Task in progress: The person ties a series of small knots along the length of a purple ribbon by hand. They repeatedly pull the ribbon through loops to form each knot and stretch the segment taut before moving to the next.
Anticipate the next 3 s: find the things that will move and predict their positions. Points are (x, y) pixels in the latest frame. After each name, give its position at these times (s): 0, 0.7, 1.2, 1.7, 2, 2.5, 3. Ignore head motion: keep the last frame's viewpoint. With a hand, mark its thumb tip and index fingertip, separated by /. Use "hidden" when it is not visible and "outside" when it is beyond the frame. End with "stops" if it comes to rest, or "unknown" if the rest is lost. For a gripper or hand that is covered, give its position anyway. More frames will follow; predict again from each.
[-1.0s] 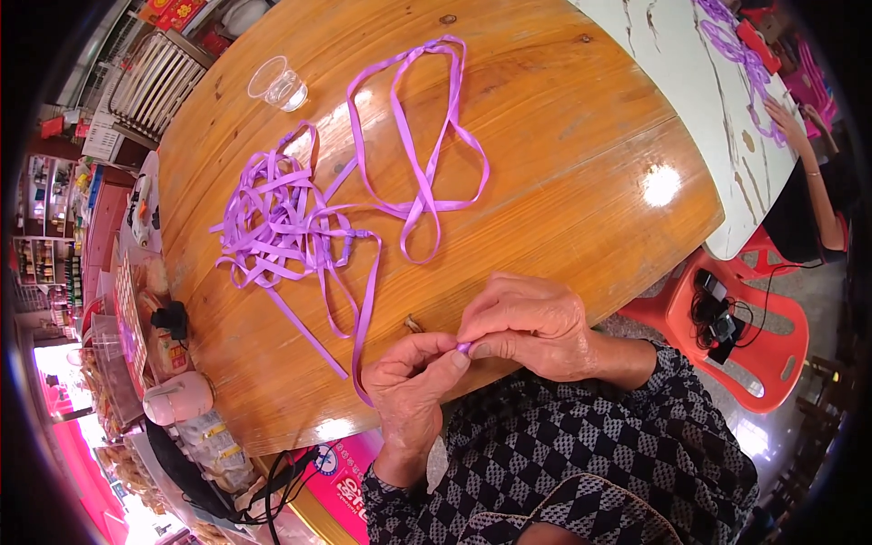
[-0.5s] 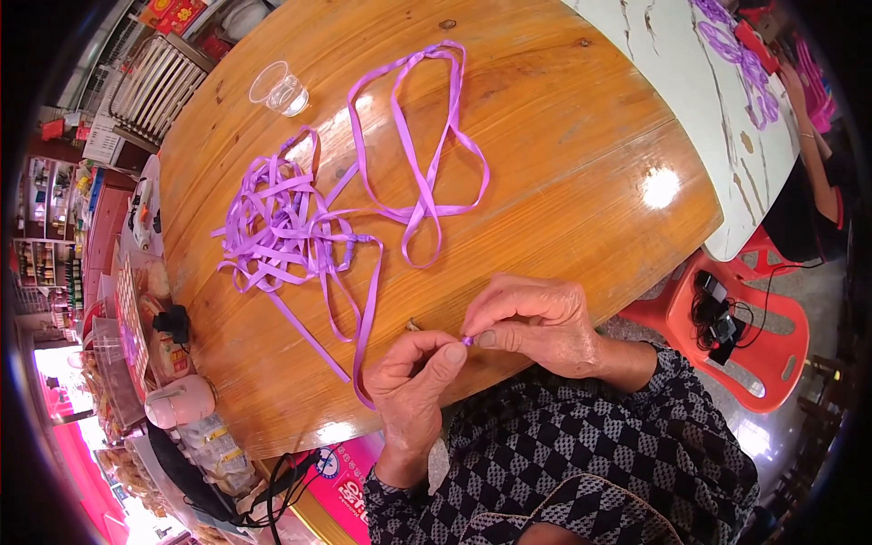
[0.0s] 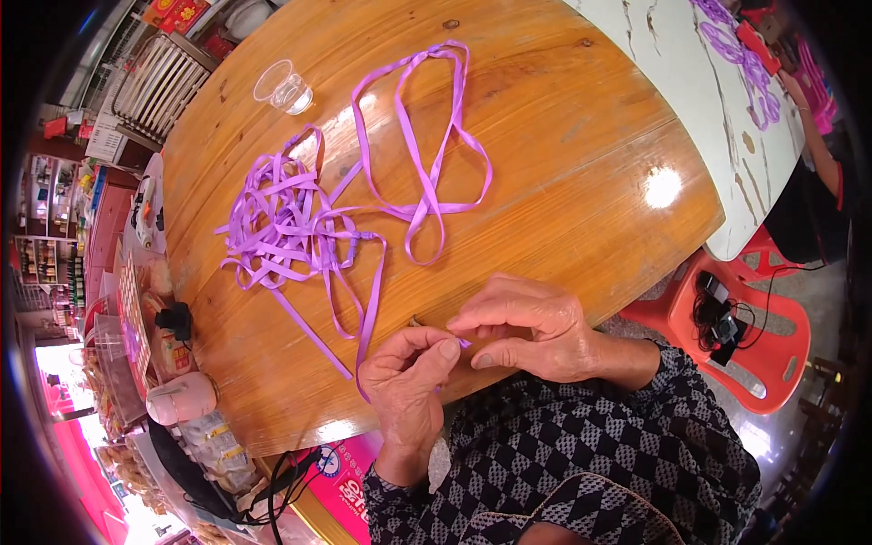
left hand: (448, 343)/(444, 335) (459, 341)/(454, 334) (454, 353)/(453, 356) (438, 356)/(434, 355) (440, 357)/(436, 352) (459, 345)/(458, 341) (471, 354)/(467, 355)
right hand: (476, 360)/(461, 333) (478, 346)/(478, 325) (474, 360)/(472, 344) (487, 357)/(479, 330) (488, 351)/(486, 336) (485, 340)/(480, 329) (493, 331)/(493, 333)

